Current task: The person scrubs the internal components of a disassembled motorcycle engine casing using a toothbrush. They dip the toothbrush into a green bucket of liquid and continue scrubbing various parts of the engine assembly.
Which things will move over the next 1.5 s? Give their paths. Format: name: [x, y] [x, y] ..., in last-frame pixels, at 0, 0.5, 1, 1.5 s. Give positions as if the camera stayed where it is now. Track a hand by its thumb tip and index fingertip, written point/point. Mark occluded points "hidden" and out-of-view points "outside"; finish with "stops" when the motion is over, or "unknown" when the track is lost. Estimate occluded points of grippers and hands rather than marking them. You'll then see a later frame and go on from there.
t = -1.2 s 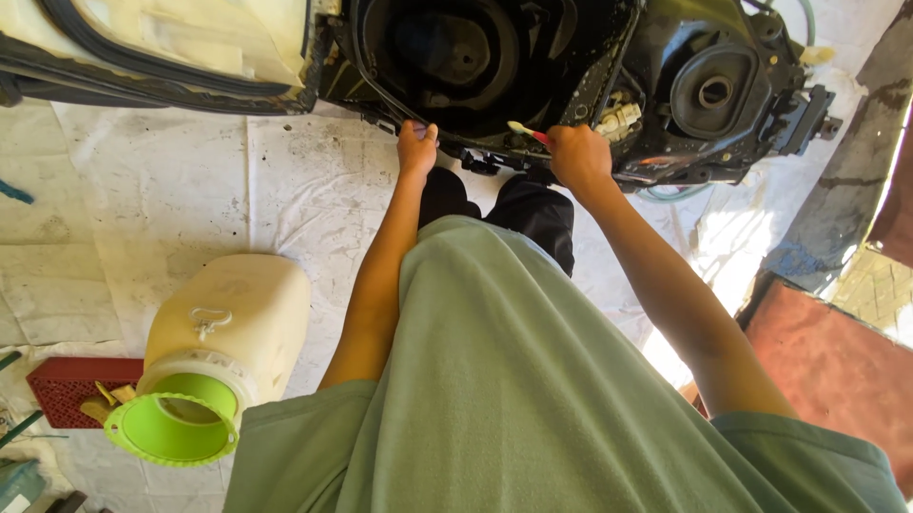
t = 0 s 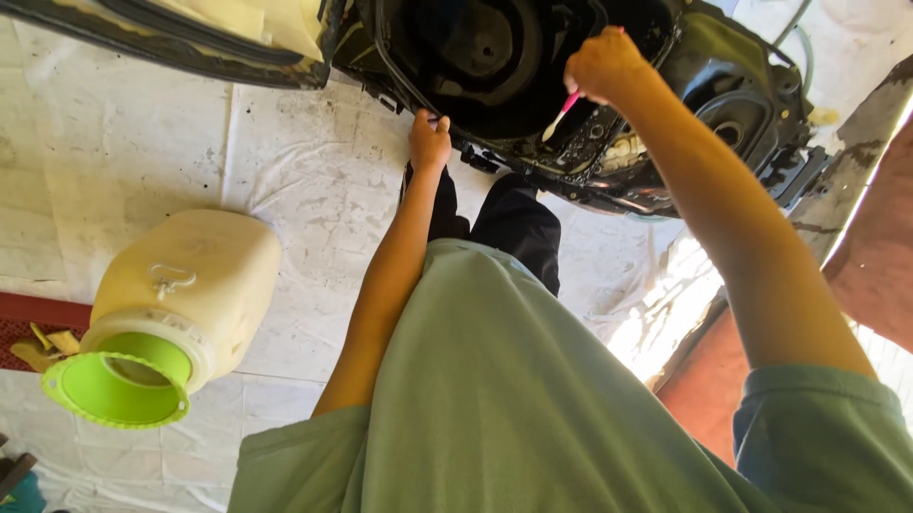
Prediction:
pink and white toothbrush: [564, 111] [580, 98] [573, 113] [611, 93]
right hand: [593, 88]/[578, 82] [606, 76]/[591, 72] [599, 98]/[591, 90] [653, 93]/[669, 98]

